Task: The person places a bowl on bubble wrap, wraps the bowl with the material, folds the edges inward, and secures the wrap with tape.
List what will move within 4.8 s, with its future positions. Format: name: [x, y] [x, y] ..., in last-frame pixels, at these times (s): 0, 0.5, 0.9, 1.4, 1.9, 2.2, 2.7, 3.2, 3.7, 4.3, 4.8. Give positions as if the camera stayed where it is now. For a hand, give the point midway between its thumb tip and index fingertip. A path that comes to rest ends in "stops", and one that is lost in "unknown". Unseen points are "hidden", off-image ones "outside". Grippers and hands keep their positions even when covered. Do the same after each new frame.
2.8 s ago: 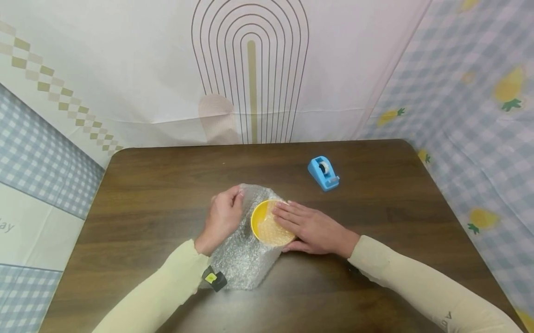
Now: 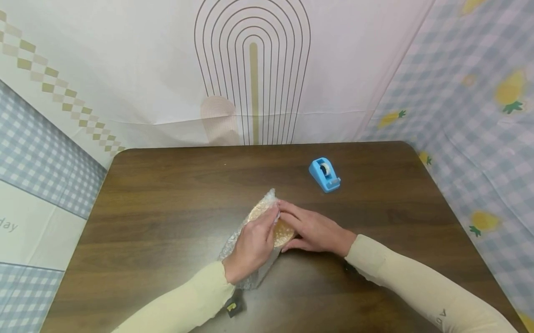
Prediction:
bubble wrap sheet: [259, 235] [259, 235] [257, 234] [257, 234] [258, 232] [257, 232] [263, 240] [253, 246] [253, 244] [255, 243] [262, 240]
left hand: [279, 213] [281, 213] [284, 216] [286, 221] [290, 232] [288, 227] [272, 220] [237, 221] [234, 239] [243, 243] [248, 236]

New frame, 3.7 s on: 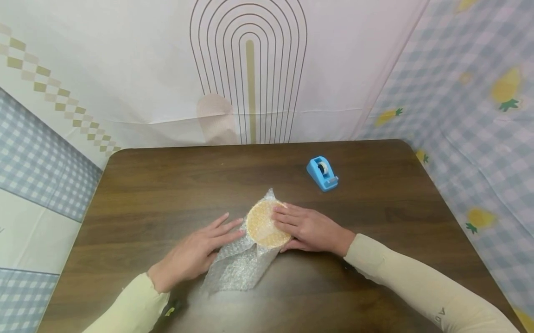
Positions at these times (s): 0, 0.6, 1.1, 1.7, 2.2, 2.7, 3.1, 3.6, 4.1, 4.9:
bubble wrap sheet: [251, 244] [253, 243] [260, 239] [266, 234] [269, 228] [271, 226] stops
left hand: [232, 239] [240, 244] [245, 236] [254, 225] [259, 213] [261, 206] [260, 202] [263, 200] stops

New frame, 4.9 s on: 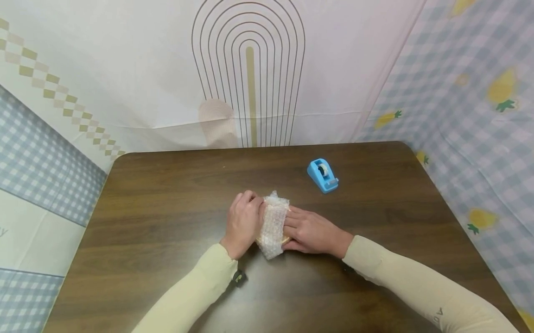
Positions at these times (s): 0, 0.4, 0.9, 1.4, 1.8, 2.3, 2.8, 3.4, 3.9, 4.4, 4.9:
left hand: [266, 202] [265, 202] [265, 203] [266, 203] [268, 203] [265, 207] [264, 227] [266, 235] stops
right hand: [284, 243] [280, 240] [284, 251] [277, 257] [277, 251] [277, 248] [278, 247] [278, 247] [278, 246] [291, 221] [320, 186]

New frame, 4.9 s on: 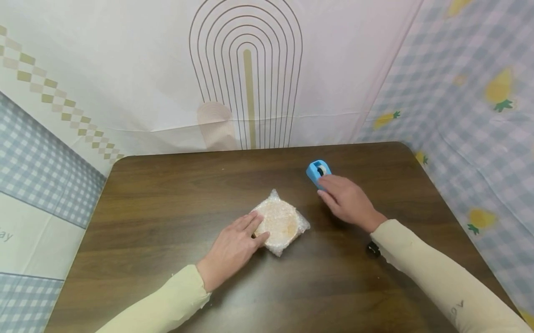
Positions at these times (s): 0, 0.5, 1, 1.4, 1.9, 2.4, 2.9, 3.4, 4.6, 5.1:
strip of clear tape: hidden hidden [327, 171] [337, 185] [338, 189] [334, 197] [288, 198] [281, 200] hidden hidden
right hand: [319, 188] [329, 172] [331, 169] [343, 185] [341, 192] [338, 200] [290, 197] [285, 199] [294, 188] [336, 175]

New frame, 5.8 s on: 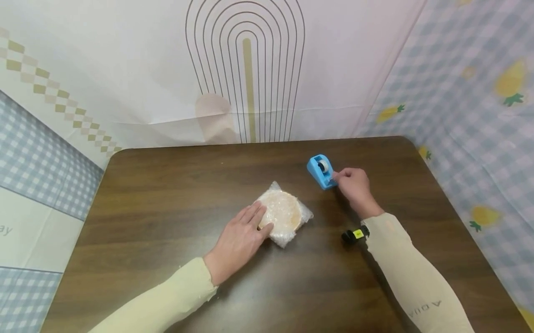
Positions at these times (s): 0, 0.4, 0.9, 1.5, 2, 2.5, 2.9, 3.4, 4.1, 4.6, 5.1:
strip of clear tape: [331, 175] [337, 185] [335, 186] [316, 196] [289, 201] [289, 201] [288, 202] [289, 201] [289, 203] [289, 203] hidden
right hand: [336, 177] [339, 189] [336, 189] [318, 197] [293, 207] [294, 207] [290, 203] [289, 201] [299, 201] [300, 209] [302, 198]

